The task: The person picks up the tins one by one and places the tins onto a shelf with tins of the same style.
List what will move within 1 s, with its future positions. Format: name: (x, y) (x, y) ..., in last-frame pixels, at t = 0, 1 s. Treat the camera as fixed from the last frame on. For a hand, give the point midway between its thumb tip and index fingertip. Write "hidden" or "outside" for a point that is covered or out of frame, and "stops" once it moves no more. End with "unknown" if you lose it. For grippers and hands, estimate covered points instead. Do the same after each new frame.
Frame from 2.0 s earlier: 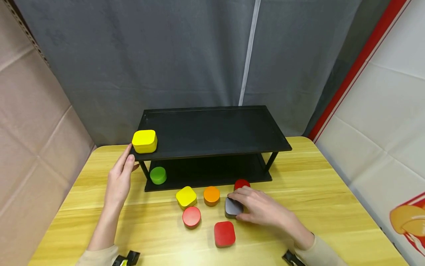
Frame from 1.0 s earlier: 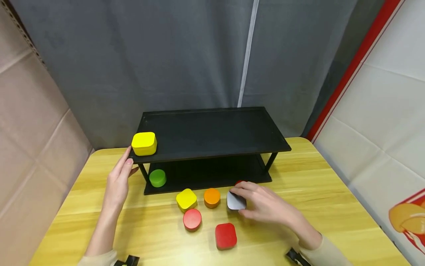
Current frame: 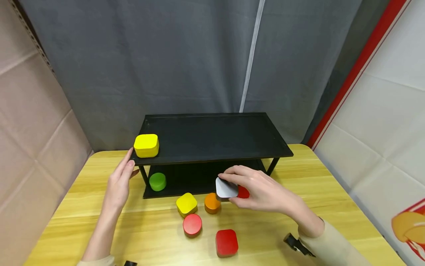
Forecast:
dark gray square tin: (226, 189) (206, 166)
right hand: (225, 190) (204, 167)

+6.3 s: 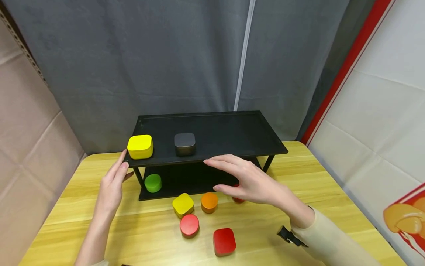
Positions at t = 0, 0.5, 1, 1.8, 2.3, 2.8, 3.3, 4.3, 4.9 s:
red square tin: (224, 242) (224, 242) (224, 242) (224, 242) (224, 242) (225, 241) (225, 243) (226, 218) (224, 199)
right hand: (209, 179) (213, 198) (213, 215) (213, 234) (216, 241) (218, 245) (218, 247) (220, 221) (218, 200)

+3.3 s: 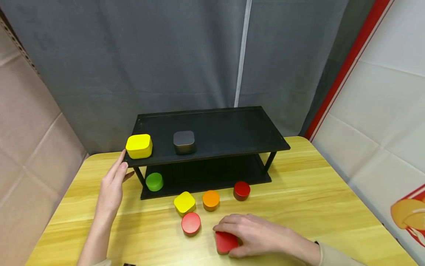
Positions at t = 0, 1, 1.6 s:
red square tin: (226, 242) (227, 217) (224, 198)
right hand: (220, 245) (221, 220) (219, 199)

